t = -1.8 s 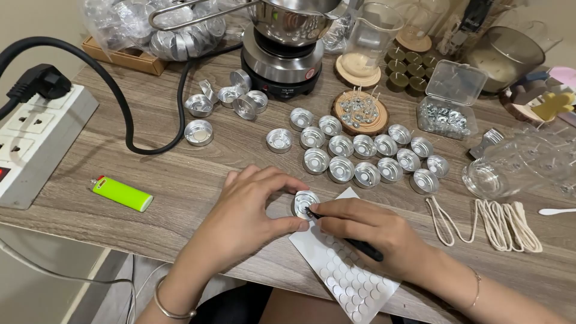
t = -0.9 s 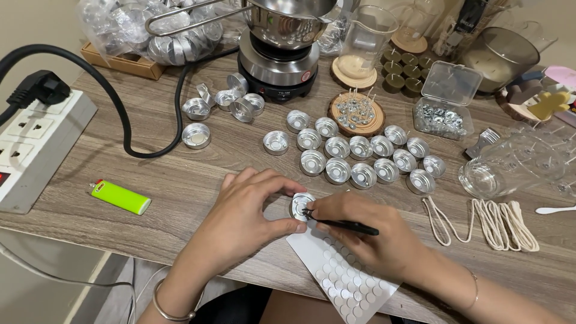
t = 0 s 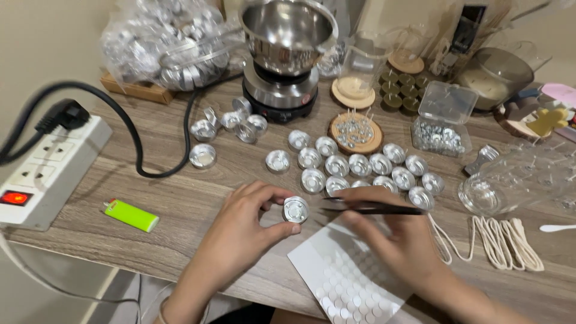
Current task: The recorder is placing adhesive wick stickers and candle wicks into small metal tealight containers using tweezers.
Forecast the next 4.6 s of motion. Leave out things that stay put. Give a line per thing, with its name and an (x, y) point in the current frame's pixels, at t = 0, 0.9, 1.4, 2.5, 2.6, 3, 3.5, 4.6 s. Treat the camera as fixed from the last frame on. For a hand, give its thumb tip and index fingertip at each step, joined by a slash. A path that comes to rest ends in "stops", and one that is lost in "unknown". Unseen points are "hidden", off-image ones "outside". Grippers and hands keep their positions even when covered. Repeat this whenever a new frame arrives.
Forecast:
black tweezers: (373, 207) (388, 207) (387, 222) (378, 263) (391, 254) (342, 225) (333, 226) (390, 197)
metal tealight cup: (295, 210) (291, 177) stops
metal tealight cup: (247, 131) (242, 128) (290, 204) (299, 207) (299, 207) (297, 204) (297, 204) (291, 181)
left hand: (297, 230)/(290, 198) (228, 130)/(233, 116) (290, 207)/(272, 199) (328, 285)/(318, 241) (329, 280)/(311, 237) (306, 225)/(285, 188) (302, 223)/(287, 192) (248, 136)/(249, 119)
right hand: (350, 219)/(344, 203) (362, 216)/(362, 194) (371, 240)/(363, 217) (353, 268)/(353, 254) (360, 259)/(363, 242) (328, 232)/(322, 215) (319, 233)/(313, 216) (365, 206)/(365, 184)

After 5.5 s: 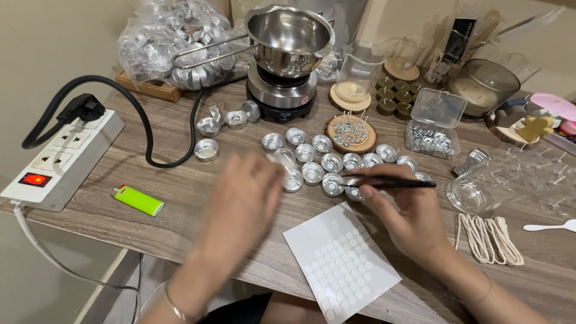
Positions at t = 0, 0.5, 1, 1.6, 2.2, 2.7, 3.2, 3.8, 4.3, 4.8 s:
black tweezers: (389, 183) (391, 184) (374, 217) (382, 234) (369, 253) (393, 244) (373, 208) (373, 207) (359, 211) (337, 208)
white sheet of round stickers: (341, 262) (341, 262) (344, 266) (337, 259) (332, 258) (337, 257) (327, 251) stops
metal tealight cup: (283, 162) (307, 198) (306, 193) stops
left hand: (278, 183)/(278, 174) (299, 217)/(301, 210) (338, 260)/(320, 221) (337, 258)/(326, 220) (332, 255)/(323, 223) (335, 248)/(325, 216) (312, 213)/(294, 168) (306, 211)/(285, 170) (309, 215)/(296, 186) (304, 215)/(296, 193)
right hand: (366, 192)/(364, 175) (371, 195)/(371, 177) (355, 228)/(354, 208) (362, 243)/(363, 229) (347, 258)/(350, 237) (364, 238)/(374, 223) (351, 206)/(354, 194) (350, 205)/(354, 194) (335, 215)/(338, 199) (320, 214)/(319, 202)

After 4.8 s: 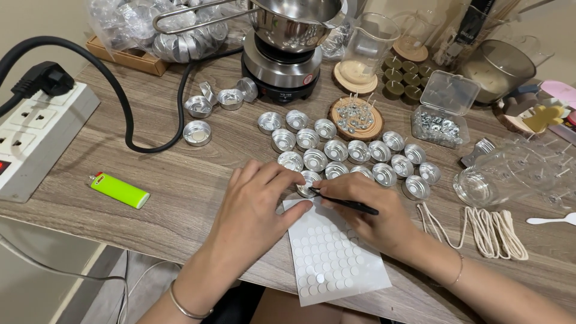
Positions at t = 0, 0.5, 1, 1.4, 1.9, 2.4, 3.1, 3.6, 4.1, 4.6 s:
black tweezers: (344, 202) (357, 182) (376, 200) (378, 195) (384, 200) (387, 193) (396, 189) (397, 191) (375, 210) (380, 208)
white sheet of round stickers: (336, 251) (336, 251) (336, 251) (336, 251) (336, 251) (336, 251) (333, 242) (336, 238) (338, 253) (338, 253)
left hand: (307, 209)/(299, 183) (298, 192)/(289, 173) (278, 190)/(283, 172) (286, 194)/(282, 178) (273, 208)/(270, 192) (270, 199)/(266, 180) (323, 243)/(320, 214) (320, 241)/(311, 205) (227, 159)/(216, 139) (221, 148)/(220, 140)
right hand: (324, 207)/(324, 194) (337, 193)/(339, 172) (347, 202)/(353, 182) (352, 201)/(356, 179) (350, 200)/(361, 180) (357, 191)/(363, 171) (368, 193)/(375, 164) (374, 198)/(373, 179) (358, 223)/(349, 205) (360, 221)/(353, 200)

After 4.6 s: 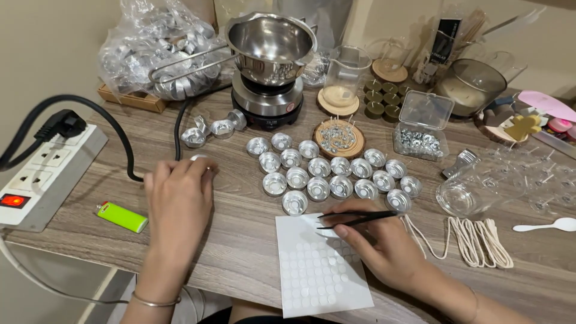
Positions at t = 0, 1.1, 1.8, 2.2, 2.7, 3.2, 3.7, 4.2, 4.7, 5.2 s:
black tweezers: (357, 219) (341, 260) (359, 256) (307, 227) (301, 228) (312, 211) (367, 198) (373, 205) (351, 218) (348, 221)
metal tealight cup: (200, 161) (272, 209) (272, 209) (269, 210) (271, 210) (266, 209) (256, 171) stops
metal tealight cup: (222, 129) (222, 129) (222, 129) (222, 129) (222, 129) (222, 129) (222, 129) (222, 144) (258, 209) (263, 212)
left hand: (211, 173)/(211, 166) (314, 273)/(303, 233) (320, 270)/(300, 229) (278, 233)/(256, 191) (272, 228)/(260, 196) (270, 225)/(256, 196) (261, 187)/(239, 154) (204, 150)/(207, 145) (256, 226)/(248, 212) (268, 228)/(252, 220)
right hand: (340, 231)/(334, 213) (323, 270)/(319, 252) (334, 257)/(335, 236) (293, 233)/(286, 216) (286, 235)/(281, 218) (295, 222)/(292, 205) (346, 206)/(345, 183) (351, 214)/(350, 191) (334, 231)/(330, 214) (331, 236)/(326, 221)

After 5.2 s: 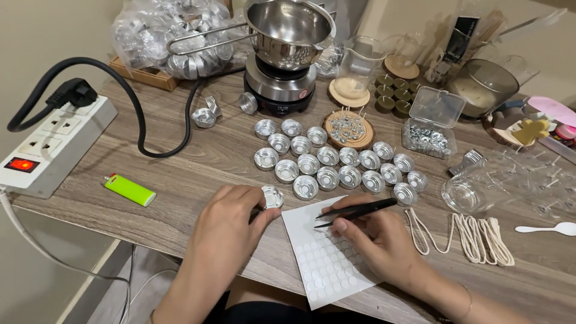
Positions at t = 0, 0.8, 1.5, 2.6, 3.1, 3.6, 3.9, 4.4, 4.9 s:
black tweezers: (356, 211) (314, 191) (353, 174) (351, 248) (371, 244) (316, 199) (306, 204) (306, 198) (344, 179)
white sheet of round stickers: (333, 252) (333, 252) (333, 252) (324, 241) (324, 240) (330, 246) stops
metal tealight cup: (271, 197) (302, 202) (275, 197) (274, 187) (274, 187) (273, 189) (274, 189) (272, 191) (266, 172)
left hand: (277, 213)/(260, 204) (298, 223)/(287, 181) (286, 215)/(271, 179) (313, 252)/(300, 220) (316, 256)/(299, 220) (283, 207)/(262, 172) (278, 207)/(263, 176) (278, 205)/(262, 176) (270, 188)/(251, 158)
right hand: (339, 224)/(334, 210) (314, 203)/(308, 198) (340, 182)/(333, 191) (327, 251)/(329, 236) (337, 239)/(344, 226) (295, 204)/(296, 190) (286, 207)/(286, 198) (285, 205)/(286, 192) (321, 188)/(316, 169)

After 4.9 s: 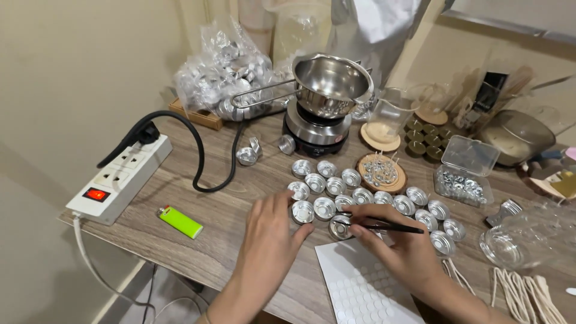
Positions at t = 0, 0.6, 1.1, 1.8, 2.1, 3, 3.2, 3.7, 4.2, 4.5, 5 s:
black tweezers: (380, 226) (394, 247) (398, 260) (402, 302) (394, 306) (353, 265) (340, 256) (333, 253) (341, 234) (335, 227) (335, 228)
white sheet of round stickers: (367, 290) (367, 290) (367, 290) (363, 300) stops
dented metal tealight cup: (247, 156) (272, 191) (300, 228) stops
left hand: (307, 228)/(289, 196) (249, 175)/(247, 171) (300, 242)/(294, 227) (363, 316)/(342, 265) (362, 314)/(341, 266) (314, 253)/(285, 216) (308, 249)/(285, 218) stops
right hand: (357, 232)/(352, 212) (372, 256)/(368, 236) (376, 271)/(374, 251) (375, 303)/(379, 287) (367, 308)/(371, 286) (330, 264)/(330, 247) (319, 259)/(318, 243) (313, 258)/(312, 242) (320, 243)/(322, 229) (316, 237)/(317, 225) (316, 239)/(318, 228)

